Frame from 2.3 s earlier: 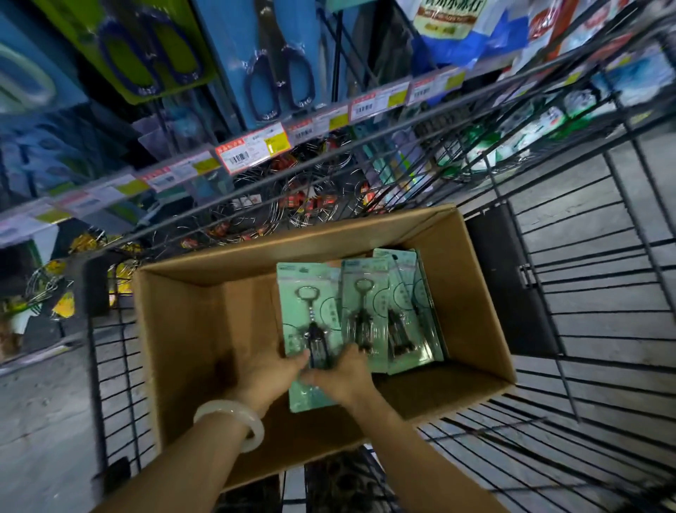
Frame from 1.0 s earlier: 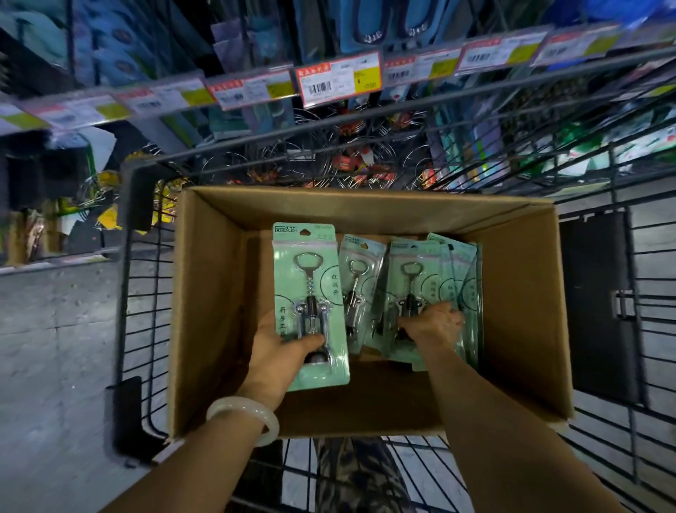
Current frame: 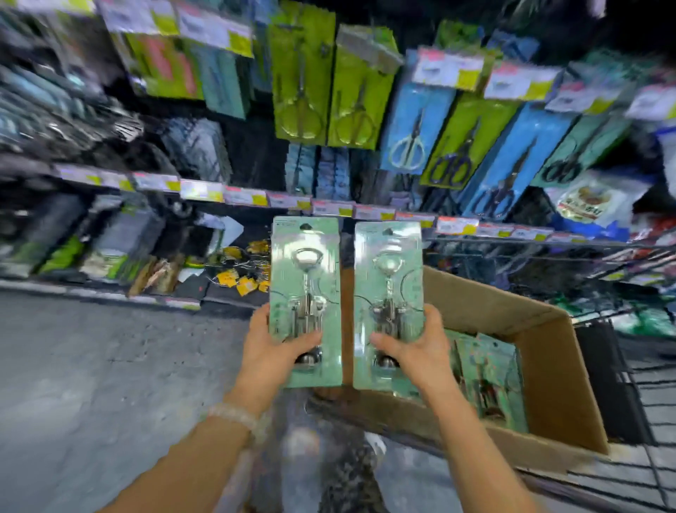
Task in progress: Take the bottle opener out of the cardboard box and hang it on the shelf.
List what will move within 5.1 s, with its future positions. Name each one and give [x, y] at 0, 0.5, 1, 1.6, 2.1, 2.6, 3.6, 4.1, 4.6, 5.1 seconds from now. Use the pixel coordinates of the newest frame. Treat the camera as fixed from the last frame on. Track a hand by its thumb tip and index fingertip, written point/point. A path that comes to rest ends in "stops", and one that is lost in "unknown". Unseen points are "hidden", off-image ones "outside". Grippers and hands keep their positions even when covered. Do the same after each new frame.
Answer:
green carded corkscrew bottle opener: [306, 301] outside outside outside outside outside outside outside outside outside
green carded corkscrew bottle opener: [388, 305] [42, 270] outside outside outside outside outside hidden hidden hidden
left hand: [319, 338]/[289, 305] outside outside outside outside outside outside outside outside outside
right hand: [367, 335]/[408, 306] [22, 318]/[113, 232] outside outside outside outside outside outside outside outside

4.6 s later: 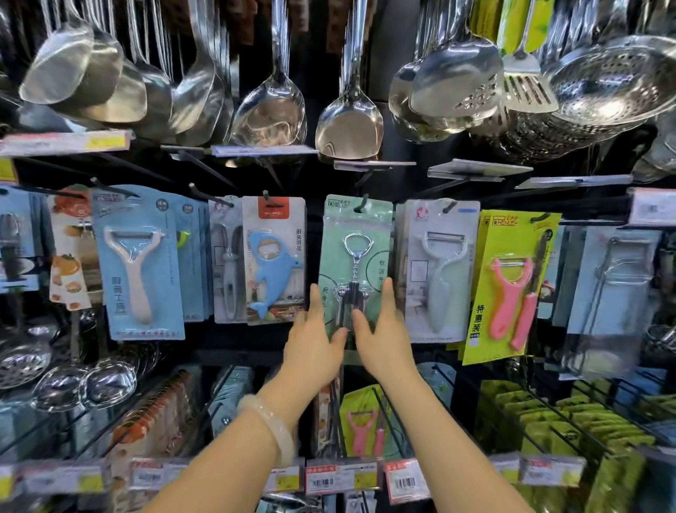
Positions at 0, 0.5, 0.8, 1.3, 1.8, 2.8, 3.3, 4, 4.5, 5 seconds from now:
left hand: [346, 326]/[311, 279] [347, 337]/[324, 296] [366, 416]/[362, 366] outside outside outside outside outside outside outside
right hand: [354, 307]/[388, 273] [356, 303]/[385, 272] [371, 408]/[368, 377] outside outside outside outside outside outside outside

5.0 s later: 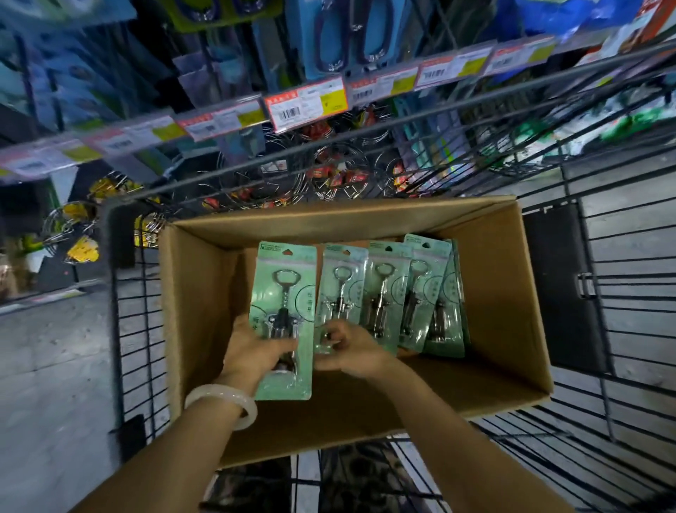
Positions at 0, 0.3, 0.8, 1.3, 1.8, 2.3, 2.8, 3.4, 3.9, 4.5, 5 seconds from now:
green carded corkscrew bottle opener: [283, 320] [256, 318] [263, 317] [284, 321] [271, 329] outside hidden hidden hidden hidden hidden
green carded corkscrew bottle opener: [340, 298] [339, 297] [333, 303] [357, 313] [351, 299] [59, 373] hidden hidden hidden hidden hidden
left hand: [310, 346]/[273, 323] [277, 342]/[250, 321] [280, 343]/[250, 317] [299, 353]/[269, 323] [297, 369]/[253, 325] outside unknown
right hand: [315, 367]/[321, 326] [325, 322]/[344, 307] [321, 320]/[334, 326] [344, 337]/[377, 312] [323, 341]/[378, 283] [1, 489]/[75, 372] unknown

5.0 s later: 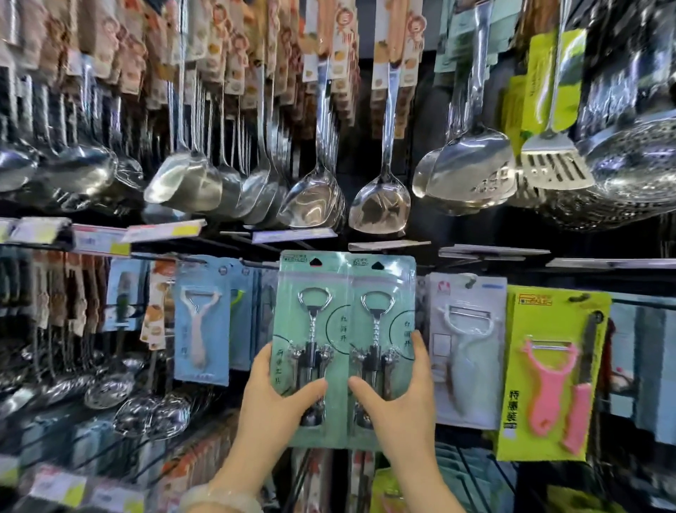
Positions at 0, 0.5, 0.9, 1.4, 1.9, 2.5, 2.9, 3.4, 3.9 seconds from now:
green carded corkscrew bottle opener: [312, 347] [320, 342] [330, 344] [379, 342] [380, 347] [382, 339] [382, 339] [382, 339] hidden
left hand: [337, 379]/[282, 334] [334, 374]/[289, 328] [342, 381]/[301, 332] [376, 379]/[330, 327] [379, 382]/[341, 343] [368, 443]/[345, 384] outside/[442, 500] outside unknown
right hand: [349, 375]/[412, 322] [351, 375]/[409, 332] [362, 368]/[385, 344] [376, 373]/[410, 337] [378, 374]/[408, 342] [388, 428]/[394, 392] outside/[451, 508] outside unknown

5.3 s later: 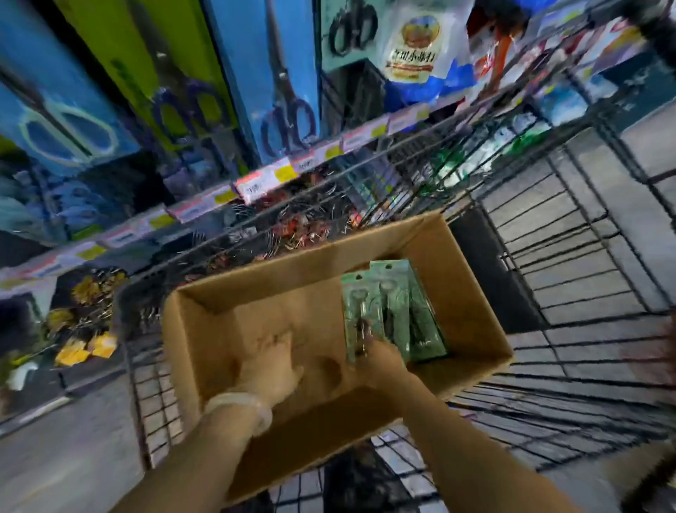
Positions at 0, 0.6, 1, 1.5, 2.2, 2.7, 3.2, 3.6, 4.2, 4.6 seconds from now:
green carded corkscrew bottle opener: [393, 307] [394, 306] [391, 309] [315, 339] [312, 338] [317, 342] [301, 350] [167, 401] hidden hidden
green carded corkscrew bottle opener: [361, 315] [361, 315] [361, 315] [361, 315] [389, 310] [393, 314] [368, 324] [271, 356] hidden hidden
left hand: [304, 357]/[288, 322] [303, 362]/[283, 342] [311, 359]/[294, 338] [328, 379]/[307, 358] [335, 359]/[296, 357] [340, 361]/[300, 357] [315, 387]/[297, 364] [209, 454]/[148, 418] unknown
right hand: [352, 367]/[360, 350] [353, 345]/[389, 314] [362, 341]/[370, 331] [323, 366]/[320, 357] [377, 330]/[407, 311] [387, 330]/[404, 319] [366, 351]/[373, 334] [255, 413]/[287, 332] unknown

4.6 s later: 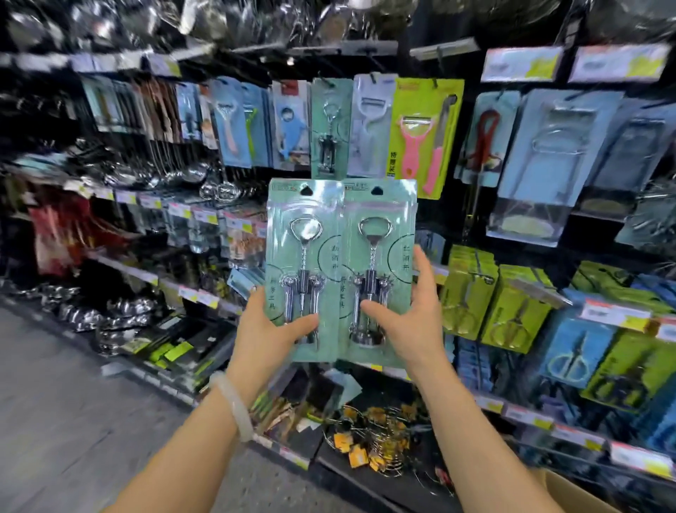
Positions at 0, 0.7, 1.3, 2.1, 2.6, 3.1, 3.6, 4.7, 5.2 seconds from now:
green carded corkscrew bottle opener: [303, 270] [268, 141] [266, 124] [274, 130] [273, 132] [294, 127] [313, 133] [316, 130] hidden
green carded corkscrew bottle opener: [376, 272] [326, 148] [313, 131] [321, 137] [331, 138] hidden hidden hidden hidden
left hand: [328, 311]/[284, 280] [282, 172]/[246, 149] [276, 148]/[254, 129] [282, 158]/[270, 135] [282, 159]/[271, 137] [298, 155]/[295, 132] [315, 156]/[308, 138] [358, 262]/[374, 235] [457, 463]/[488, 424]
right hand: [360, 298]/[411, 239] [312, 165]/[347, 120] [297, 141]/[325, 100] [305, 147]/[331, 110] [317, 146]/[343, 119] [300, 146]/[310, 115] [315, 146]/[334, 122] [376, 274]/[388, 251] [480, 491]/[507, 461]

